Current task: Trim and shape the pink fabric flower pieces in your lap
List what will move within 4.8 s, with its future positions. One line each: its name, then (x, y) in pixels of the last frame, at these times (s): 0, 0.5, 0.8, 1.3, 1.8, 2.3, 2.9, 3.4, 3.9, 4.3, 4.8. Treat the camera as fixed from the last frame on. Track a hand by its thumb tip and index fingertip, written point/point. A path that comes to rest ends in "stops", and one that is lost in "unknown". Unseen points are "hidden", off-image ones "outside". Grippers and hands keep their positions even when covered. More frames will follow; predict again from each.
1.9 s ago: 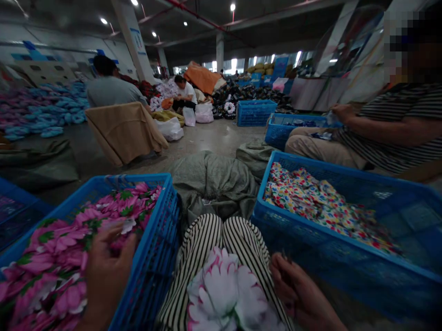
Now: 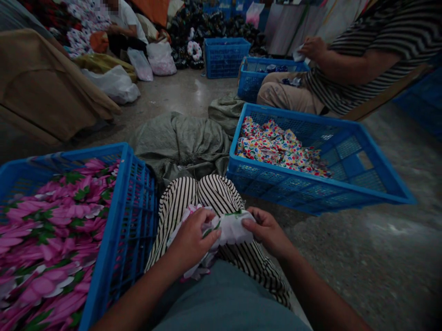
pink fabric flower piece: (231, 228) (212, 227) (206, 231) (208, 233) (208, 227) (208, 230) (209, 233) (213, 234) (213, 219) (207, 220) (211, 224)
small metal thread snips: hidden hidden hidden (236, 205) (222, 213) (221, 213) (221, 215) (226, 217) hidden hidden hidden
left hand: (218, 230)/(216, 223) (203, 211)/(202, 214) (204, 217)/(200, 226) (205, 224)/(201, 233) (203, 217)/(199, 226) (205, 220)/(203, 227) (208, 222)/(205, 230) (209, 225)/(204, 233) (192, 207)/(192, 213) (222, 227)/(220, 205) (204, 209)/(209, 202)
right hand: (243, 221)/(245, 224) (230, 219)/(230, 224) (221, 226)/(220, 213) (222, 203)/(225, 213) (223, 224)/(216, 216) (220, 224)/(215, 212) (220, 222)/(213, 218) (230, 213)/(221, 213) (230, 207)/(233, 211) (214, 215)/(209, 219) (226, 195)/(221, 192)

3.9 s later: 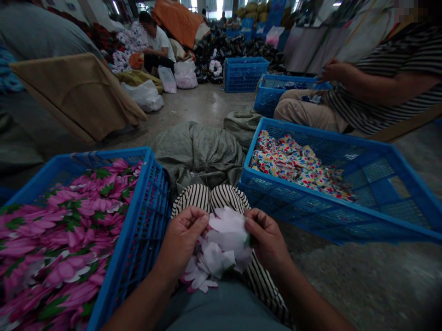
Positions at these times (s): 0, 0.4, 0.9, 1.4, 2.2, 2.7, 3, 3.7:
pink fabric flower piece: (228, 230) (222, 230) (225, 234) (225, 237) (229, 220) (227, 217) (227, 230) (224, 229)
small metal thread snips: hidden hidden hidden hidden (248, 208) (241, 208) (243, 206) (243, 218)
left hand: (208, 215)/(207, 221) (237, 239)/(234, 217) (220, 219)/(223, 212) (215, 219)/(214, 220) (231, 236)/(225, 227) (229, 230)/(228, 238) (223, 223)/(230, 234) (227, 226)/(222, 228)
right hand: (246, 220)/(248, 225) (229, 226)/(223, 229) (242, 207)/(236, 203) (236, 210)/(238, 213) (234, 207)/(238, 215) (228, 206)/(231, 213) (230, 203)/(233, 212) (226, 220)/(229, 224)

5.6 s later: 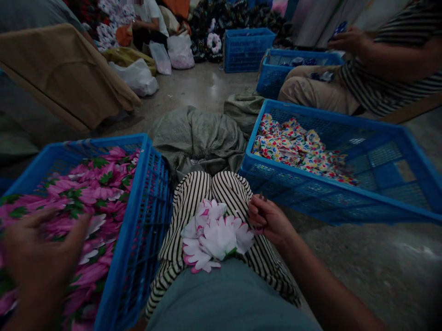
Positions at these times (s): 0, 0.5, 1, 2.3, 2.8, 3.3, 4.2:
pink fabric flower piece: (222, 237) (237, 237) (237, 236) (234, 239) (234, 243) (232, 244) (231, 244)
small metal thread snips: (262, 200) (265, 203) hidden (270, 215) hidden hidden hidden
right hand: (253, 198)/(258, 205) (255, 205)/(257, 211) (243, 223)/(239, 221) (254, 215)/(251, 217) (243, 236)/(240, 241) (240, 242)/(238, 249) (246, 248)/(255, 262)

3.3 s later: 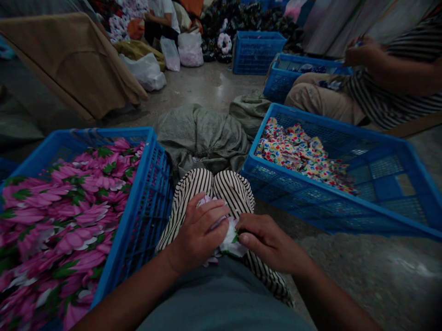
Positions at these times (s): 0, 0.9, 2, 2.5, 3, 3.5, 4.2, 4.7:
pink fabric flower piece: (231, 239) (230, 239) (226, 239) (233, 237) (230, 243) (227, 236) (224, 241) (224, 225)
right hand: (239, 237)/(237, 244) (245, 243)/(253, 258) (248, 238)/(242, 241) (251, 235)/(241, 233) (235, 224)/(240, 230) (257, 205)/(245, 214) (235, 214)/(237, 220) (241, 210)/(243, 211)

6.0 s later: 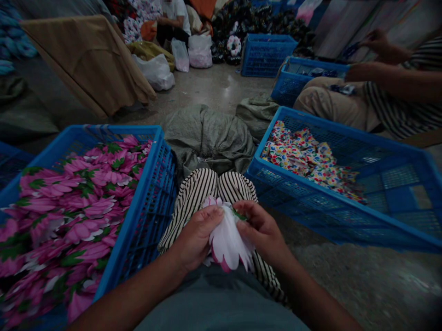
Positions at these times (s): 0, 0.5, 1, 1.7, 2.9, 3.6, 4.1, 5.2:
pink fabric flower piece: (228, 239) (232, 227) (225, 227) (230, 223) hidden hidden hidden hidden
pink fabric flower piece: hidden hidden hidden hidden (237, 239) (241, 231) (233, 228) (231, 240)
small metal thread snips: hidden hidden hidden hidden (275, 211) hidden hidden (238, 225)
left hand: (227, 211)/(228, 218) (223, 218)/(222, 219) (226, 211)/(220, 216) (220, 209)/(222, 208) (126, 198)/(138, 192) (229, 228)/(233, 230) (229, 218)/(228, 222) (234, 230)/(231, 241)
right hand: (239, 218)/(236, 207) (241, 208)/(240, 208) (232, 219)/(230, 219) (241, 205)/(237, 212) (262, 212)/(262, 211) (251, 239)/(248, 233) (245, 222)/(248, 236) (239, 231)/(234, 228)

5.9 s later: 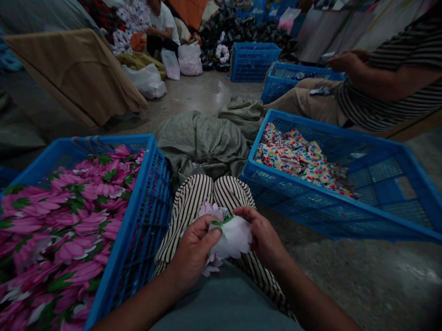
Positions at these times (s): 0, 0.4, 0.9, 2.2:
pink fabric flower piece: (231, 236) (224, 246) (224, 239) (226, 246)
left hand: (221, 230)/(220, 231) (226, 231)/(223, 239) (221, 218)/(214, 222) (221, 224)/(220, 228)
right hand: (246, 216)/(236, 217) (233, 234)/(236, 237) (254, 208)/(250, 217) (245, 217)/(239, 231)

